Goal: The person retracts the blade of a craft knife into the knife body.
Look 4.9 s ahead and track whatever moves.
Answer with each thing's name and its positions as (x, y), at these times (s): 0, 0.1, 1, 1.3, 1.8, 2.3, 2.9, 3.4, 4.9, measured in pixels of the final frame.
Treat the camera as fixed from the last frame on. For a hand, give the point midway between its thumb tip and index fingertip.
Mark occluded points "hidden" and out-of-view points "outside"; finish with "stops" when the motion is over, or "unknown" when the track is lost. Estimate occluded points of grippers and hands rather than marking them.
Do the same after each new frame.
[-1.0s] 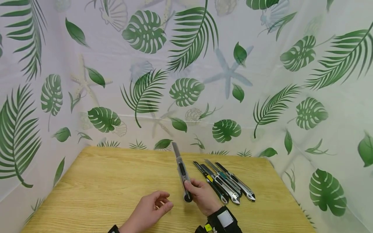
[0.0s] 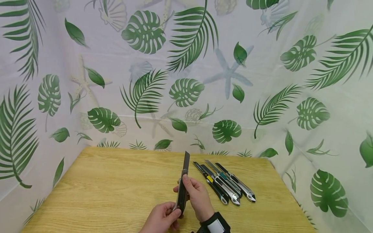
silver craft knife with round black knob: (182, 192) (182, 192) (180, 192) (179, 193) (179, 192) (181, 191) (172, 190) (133, 176) (118, 179)
left hand: (188, 203) (188, 204) (187, 203) (186, 202) (187, 201) (182, 198) (177, 192) (144, 179) (150, 171)
right hand: (186, 173) (186, 173) (183, 175) (182, 178) (181, 181) (185, 180) (182, 182) (199, 188) (218, 182)

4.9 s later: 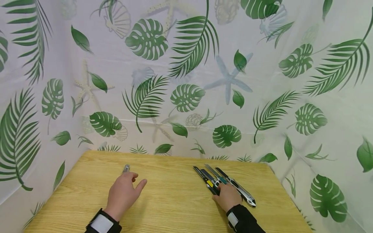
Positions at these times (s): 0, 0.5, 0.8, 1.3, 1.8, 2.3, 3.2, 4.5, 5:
black craft knife with yellow slider: (211, 186) (212, 187) (214, 185) (201, 189) (179, 190) (185, 193) (186, 195) (184, 193) (184, 192)
left hand: (151, 175) (163, 182) (163, 185) (177, 195) (189, 190) (190, 198) (189, 202) (185, 201) (182, 198)
right hand: (219, 187) (219, 188) (220, 186) (206, 183) (185, 182) (192, 174) (192, 172) (185, 182) (187, 180)

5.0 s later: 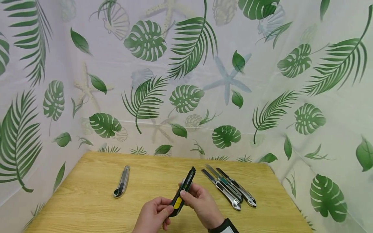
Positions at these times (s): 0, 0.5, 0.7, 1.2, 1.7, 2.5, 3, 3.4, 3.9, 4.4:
black craft knife with yellow slider: (182, 192) (180, 196) (180, 197) (148, 178) (144, 179) (143, 177) (141, 182) stops
silver craft knife with black grip: (226, 194) (226, 194) (226, 194) (226, 194) (226, 194) (226, 194) (220, 185) (217, 186) (186, 189) (180, 192)
left hand: (181, 198) (182, 198) (181, 198) (156, 185) (154, 182) (154, 180) (174, 193) (186, 216) (188, 196) (189, 201)
right hand: (187, 180) (186, 183) (185, 185) (197, 184) (211, 187) (224, 186) (225, 185) (224, 184) (191, 180) (191, 172)

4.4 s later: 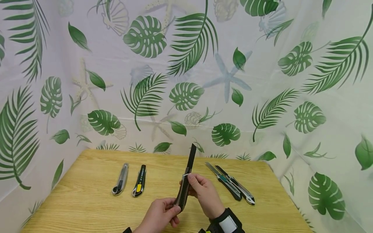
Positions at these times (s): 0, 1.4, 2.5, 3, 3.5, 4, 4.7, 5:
silver craft knife with black grip: (184, 192) (183, 193) (180, 194) (178, 194) (163, 178) (159, 179) (157, 182) (157, 182)
left hand: (188, 199) (185, 198) (183, 198) (181, 198) (171, 184) (168, 186) (174, 191) (178, 197)
right hand: (191, 170) (188, 180) (188, 180) (189, 179) (191, 181) (215, 176) (230, 181) (224, 183)

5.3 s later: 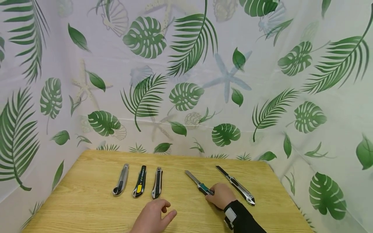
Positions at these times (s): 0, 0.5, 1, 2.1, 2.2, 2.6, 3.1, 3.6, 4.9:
gray craft knife with teal slider: (209, 192) (182, 194) (182, 198) (180, 189) (180, 190) (182, 190) (183, 191) (186, 184) (177, 181)
left hand: (181, 202) (189, 196) (189, 204) (190, 197) (190, 197) (189, 198) (187, 197) (188, 202) (192, 222)
right hand: (212, 189) (187, 182) (189, 175) (185, 180) (185, 181) (185, 182) (186, 183) (190, 174) (213, 171)

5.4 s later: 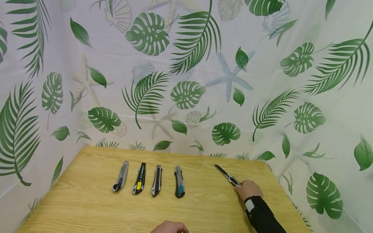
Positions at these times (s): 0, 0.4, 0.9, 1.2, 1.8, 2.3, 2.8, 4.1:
silver craft knife with black grip: (237, 184) (235, 185) (198, 188) (185, 202) (186, 198) (186, 197) (182, 194) (198, 185)
right hand: (239, 183) (235, 183) (201, 178) (188, 186) (192, 176) (192, 176) (184, 186) (200, 172)

